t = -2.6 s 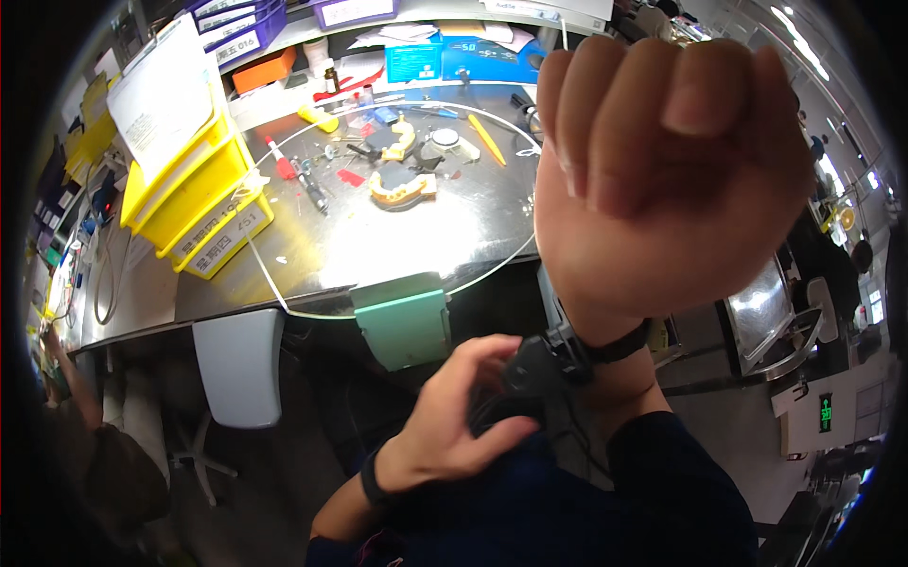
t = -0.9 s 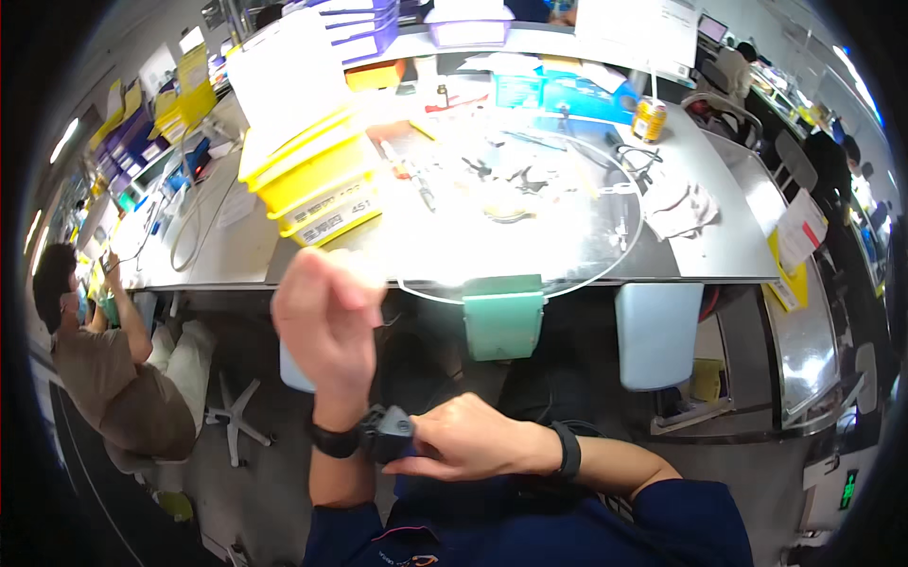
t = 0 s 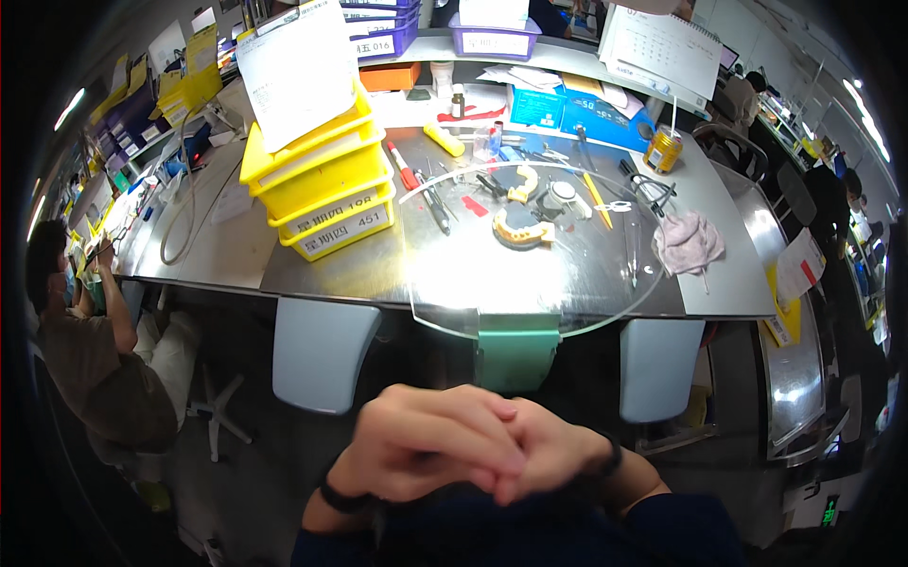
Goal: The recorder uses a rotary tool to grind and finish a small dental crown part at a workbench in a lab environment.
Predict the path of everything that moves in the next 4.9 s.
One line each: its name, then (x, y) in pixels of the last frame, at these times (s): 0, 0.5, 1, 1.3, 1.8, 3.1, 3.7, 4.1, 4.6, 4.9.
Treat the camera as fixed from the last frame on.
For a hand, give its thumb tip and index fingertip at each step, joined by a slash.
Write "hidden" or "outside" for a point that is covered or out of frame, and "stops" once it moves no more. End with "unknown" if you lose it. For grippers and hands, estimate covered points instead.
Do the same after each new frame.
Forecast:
yellow plastic tray with clipped paper form: (309, 135) (309, 135) (309, 135) (309, 135) (309, 135) (309, 135) (309, 135) (309, 135) (312, 197) (312, 184)
left hand: (493, 485)/(501, 466) (221, 370)/(247, 383) (368, 202)/(379, 221) (438, 210)/(436, 240) (412, 231)/(408, 261) (467, 259)/(465, 265) (378, 257)/(375, 260) (284, 169)/(273, 159) (304, 329)/(301, 277) (278, 246)/(282, 216)
right hand: (480, 511)/(483, 481) (718, 221)/(705, 243) (608, 145)/(606, 175) (561, 202)/(568, 237) (528, 245)/(534, 257) (561, 237)/(567, 241) (558, 252)/(580, 262) (569, 251)/(590, 267) (578, 245)/(596, 263) (588, 250)/(607, 267)

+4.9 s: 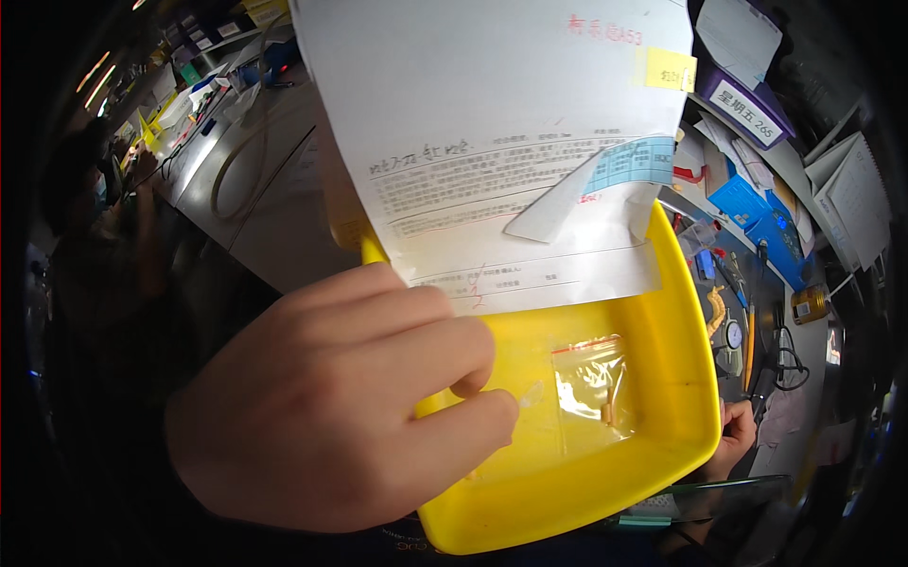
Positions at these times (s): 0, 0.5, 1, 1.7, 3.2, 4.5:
yellow plastic tray with clipped paper form: (539, 347) (523, 369) (518, 340) (568, 185) stops
small white dental crown: (643, 384) (643, 384) (638, 390) hidden (693, 421) (682, 430)
left hand: (460, 440)/(480, 408) (444, 477)/(431, 459) (427, 467)/(433, 455) outside (671, 423)/(685, 404) (669, 438)/(676, 422)
right hand: (717, 403)/(720, 426) (702, 400)/(709, 422) (642, 402)/(647, 389) (663, 414)/(673, 409) (699, 424)/(697, 407) (682, 440)/(682, 422)

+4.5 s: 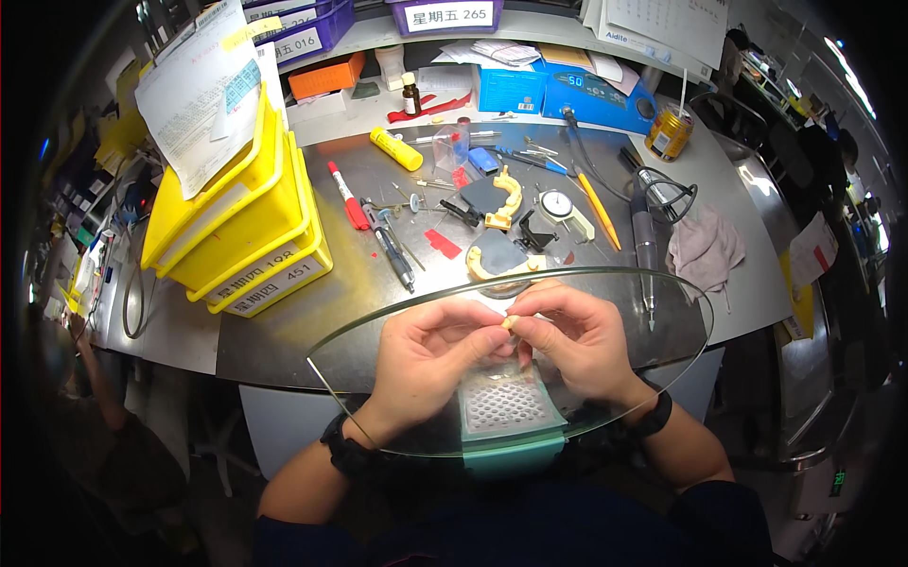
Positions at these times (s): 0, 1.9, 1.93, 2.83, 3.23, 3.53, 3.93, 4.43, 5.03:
small white dental crown: (509, 322) (502, 337) stops
small tan tooth die: (506, 327) (514, 337) (515, 338) (513, 345) stops
left hand: (496, 338)/(502, 318) (497, 351)/(499, 330) (497, 349)/(499, 329) (492, 347)/(498, 326) (498, 356)/(503, 330) stops
right hand: (522, 334)/(508, 314) (518, 343)/(516, 326) (518, 343)/(517, 327) (515, 353)/(513, 337) (518, 353)/(520, 339) stops

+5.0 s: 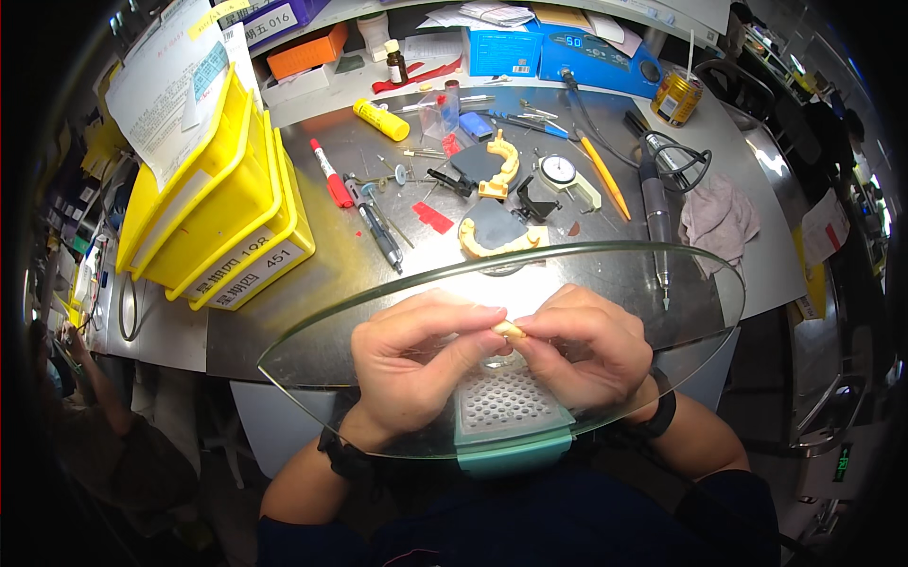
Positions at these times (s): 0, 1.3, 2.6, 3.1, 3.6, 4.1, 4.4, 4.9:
small white dental crown: (501, 327) (503, 334) (507, 328) (511, 325) (515, 323) (525, 331) hidden hidden
left hand: (492, 346)/(497, 315) (495, 343)/(501, 322) (492, 338)/(503, 320) (496, 333)/(504, 320) (493, 339)/(502, 314) (496, 343)/(504, 327) (481, 323)/(490, 309) (464, 313)/(464, 303)
right hand: (517, 343)/(524, 322) (514, 353)/(524, 333) (512, 350)/(521, 329) (514, 349)/(523, 332) (514, 341)/(519, 327) (513, 346)/(518, 332) (524, 330)/(528, 316) (613, 230)/(618, 218)

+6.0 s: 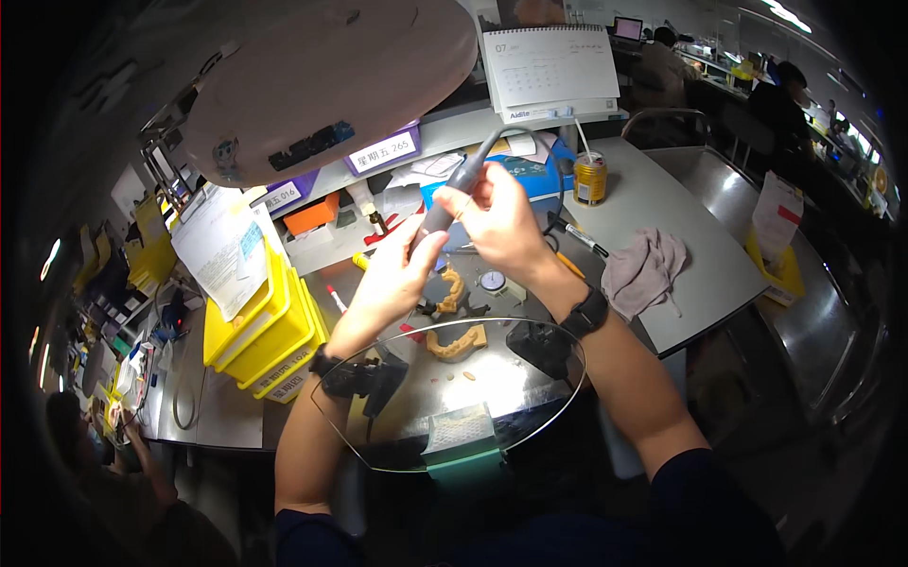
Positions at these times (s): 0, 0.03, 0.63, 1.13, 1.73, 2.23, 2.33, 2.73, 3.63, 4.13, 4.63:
dark gray corded rotary handpiece: (450, 198) (452, 197) (487, 179) (584, 165) (563, 171) (544, 179) (545, 178) (539, 187) (527, 208) (517, 211) (482, 232)
thin metal grinding bur: hidden hidden (444, 252) (400, 301) hidden hidden hidden hidden hidden hidden hidden
left hand: (442, 238)/(441, 242) (446, 235)/(441, 237) (461, 259)/(459, 241) (396, 302)/(395, 301) (415, 321)/(403, 318) (400, 308)/(396, 299) (405, 306)/(402, 298) (400, 309)/(401, 304) (445, 293)/(446, 271) (450, 287)/(457, 269) (468, 294)/(449, 260)
right hand: (441, 193)/(450, 180) (444, 190)/(454, 177) (500, 133)/(497, 135) (632, 107)/(597, 94) (587, 100)/(557, 96) (563, 108)/(533, 116) (562, 109)/(533, 116) unknown

